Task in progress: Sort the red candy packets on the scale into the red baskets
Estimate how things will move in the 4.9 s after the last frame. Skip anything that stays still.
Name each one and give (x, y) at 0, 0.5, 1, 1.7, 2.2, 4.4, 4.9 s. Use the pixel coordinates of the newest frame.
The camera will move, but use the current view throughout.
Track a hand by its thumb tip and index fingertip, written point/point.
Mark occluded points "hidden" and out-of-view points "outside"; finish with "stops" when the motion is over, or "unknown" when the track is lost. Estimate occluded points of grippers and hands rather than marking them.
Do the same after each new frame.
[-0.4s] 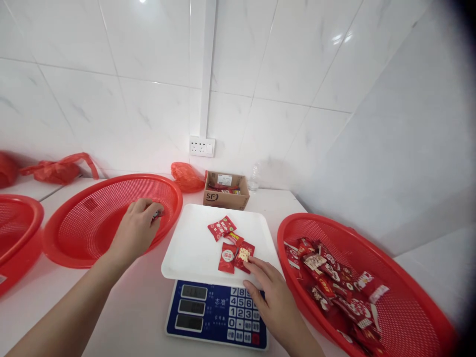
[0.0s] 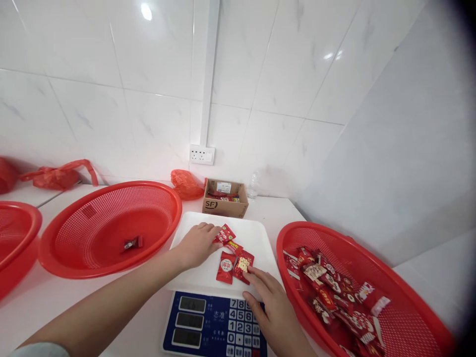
red candy packet with white spots: (225, 235) (205, 222) (128, 230) stops
red candy packet with yellow label: (234, 247) (234, 247) (234, 247) (234, 247) (236, 250) (135, 239) (135, 239)
red candy packet with cream picture: (243, 266) (243, 266) (243, 266) (242, 267) (238, 263) hidden (148, 238)
left hand: (219, 243)/(221, 234) (198, 230)/(208, 227) (187, 233)/(188, 225) (216, 259)/(234, 244) (230, 257)/(236, 254) (187, 226)/(190, 222) (193, 229)/(195, 227)
right hand: (246, 291)/(241, 273) (247, 291)/(241, 274) (247, 292)/(241, 273) (247, 281)/(242, 263) (243, 271)/(233, 253) unknown

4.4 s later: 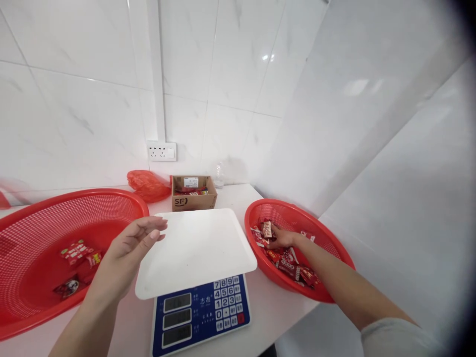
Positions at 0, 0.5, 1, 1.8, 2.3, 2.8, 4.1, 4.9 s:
dark red candy packet with white emblem: hidden hidden (288, 211) (172, 244) (206, 226) hidden hidden (186, 243)
red candy packet with white lettering: hidden hidden hidden hidden (164, 227) (179, 244) hidden (198, 246)
red candy packet with gold picture: hidden hidden hidden hidden hidden hidden (180, 243) (193, 266)
red candy packet with yellow lettering: hidden hidden hidden hidden (158, 225) (173, 233) (176, 239) (159, 229)
maroon candy packet with gold circles: hidden hidden hidden hidden (164, 250) (170, 259) (172, 258) (161, 250)
left hand: (159, 229)/(161, 224) (166, 230)/(167, 228) (172, 234)/(176, 231) (181, 243)/(181, 224) (167, 228)/(164, 214) (180, 240)/(178, 221) (189, 247)/(185, 226) (169, 228)/(167, 217)

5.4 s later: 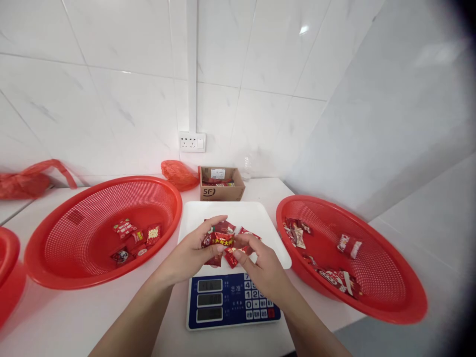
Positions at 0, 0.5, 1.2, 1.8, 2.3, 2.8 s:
red candy packet with yellow lettering: (222, 239) (252, 229) (248, 236) (248, 235) (250, 235) (239, 237)
maroon candy packet with gold circles: (212, 256) (210, 240) (211, 242) (206, 238) (211, 250) (217, 234)
left hand: (228, 244)/(228, 218) (210, 241)/(216, 209) (214, 236)/(215, 216) (205, 222)/(203, 220) (212, 241)/(214, 237) (218, 244)/(224, 234)
right hand: (233, 248)/(230, 241) (254, 231)/(256, 237) (246, 239)/(247, 242) (249, 237)/(251, 242) (251, 236)/(253, 240) (248, 239)/(237, 234)

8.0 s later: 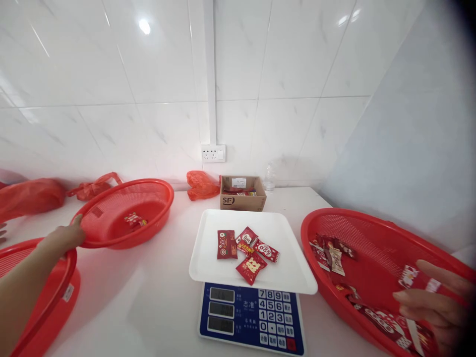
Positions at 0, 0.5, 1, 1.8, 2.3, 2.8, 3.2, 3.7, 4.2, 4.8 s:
red plastic basket: (33, 302) (62, 299) (101, 295) (106, 283) (106, 283) (113, 279) (119, 277) (127, 264) (129, 259) (129, 259)
dark red candy packet with white emblem: (247, 238) (247, 238) (247, 238) (247, 238) (247, 238) (247, 238) (243, 240) (239, 245) (241, 249) (221, 289)
red candy packet with gold picture: (251, 267) (251, 267) (251, 267) (252, 275) (254, 280) (192, 251) (120, 268) stops

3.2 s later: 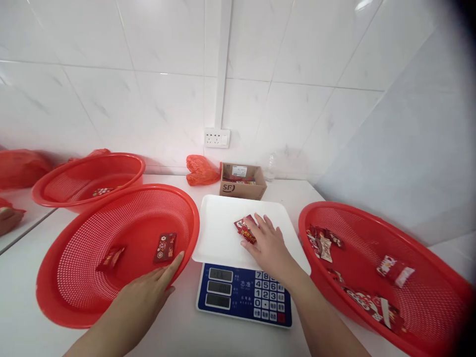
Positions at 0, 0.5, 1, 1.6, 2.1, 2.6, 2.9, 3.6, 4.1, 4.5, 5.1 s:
red plastic basket: (120, 254) (129, 242) (133, 236) stops
dark red candy packet with white emblem: (243, 225) (239, 229) (244, 234) (228, 269) (222, 282) (202, 269) (192, 262) (172, 248) stops
red candy packet with yellow lettering: (247, 235) hidden hidden hidden hidden hidden (122, 259) stops
pinkish red candy packet: hidden hidden hidden hidden hidden hidden hidden hidden hidden (335, 229) (283, 225)
left hand: (167, 281)/(182, 255) (182, 269)/(190, 244) (222, 274)/(224, 244) (227, 243)/(253, 256) (230, 290)/(228, 278) (174, 251)/(183, 240) (218, 246)/(225, 226) (246, 244)/(251, 224) (231, 233)/(236, 217) (230, 232)/(234, 217) (259, 262)/(242, 213)
right hand: (244, 240)/(242, 220) (241, 238)/(234, 228) (248, 225)/(241, 231) (214, 288)/(216, 243) (248, 301)/(250, 241) (333, 263)/(325, 239) (332, 265)/(326, 237) (305, 249)/(302, 230) (304, 246)/(300, 233) (337, 237)/(328, 221) (274, 233)/(278, 213)

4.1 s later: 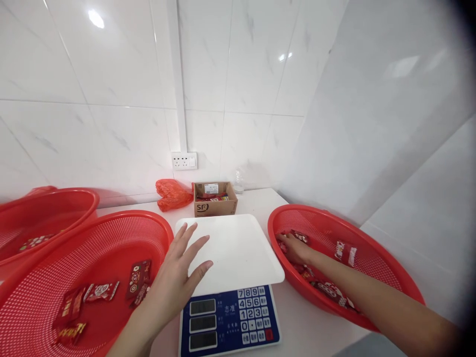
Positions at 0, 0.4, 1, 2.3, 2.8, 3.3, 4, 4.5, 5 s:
pinkish red candy packet: hidden (297, 230) (251, 239) (225, 239) stops
red candy packet with black character: hidden hidden (233, 263) (213, 267) (206, 246) (214, 248) (217, 256) (215, 267) (219, 260)
shiny red candy packet: hidden hidden (230, 241) (228, 251) (235, 252) (237, 258) (229, 261) (238, 252) (238, 252)
left hand: (206, 258)/(209, 240) (204, 257)/(207, 240) (234, 283)/(215, 234) (219, 263)/(219, 247) (204, 255)/(208, 240) (216, 275)/(221, 257) (212, 264)/(219, 263) (218, 269)/(213, 268) (220, 263)/(221, 252)
right hand: (278, 252)/(274, 240) (300, 238)/(291, 224) (245, 249)/(246, 227) (231, 250)/(227, 249) (240, 253)/(236, 249) (242, 253)/(239, 241) (230, 264)/(223, 258) (227, 270)/(217, 266) (227, 268)/(222, 262)

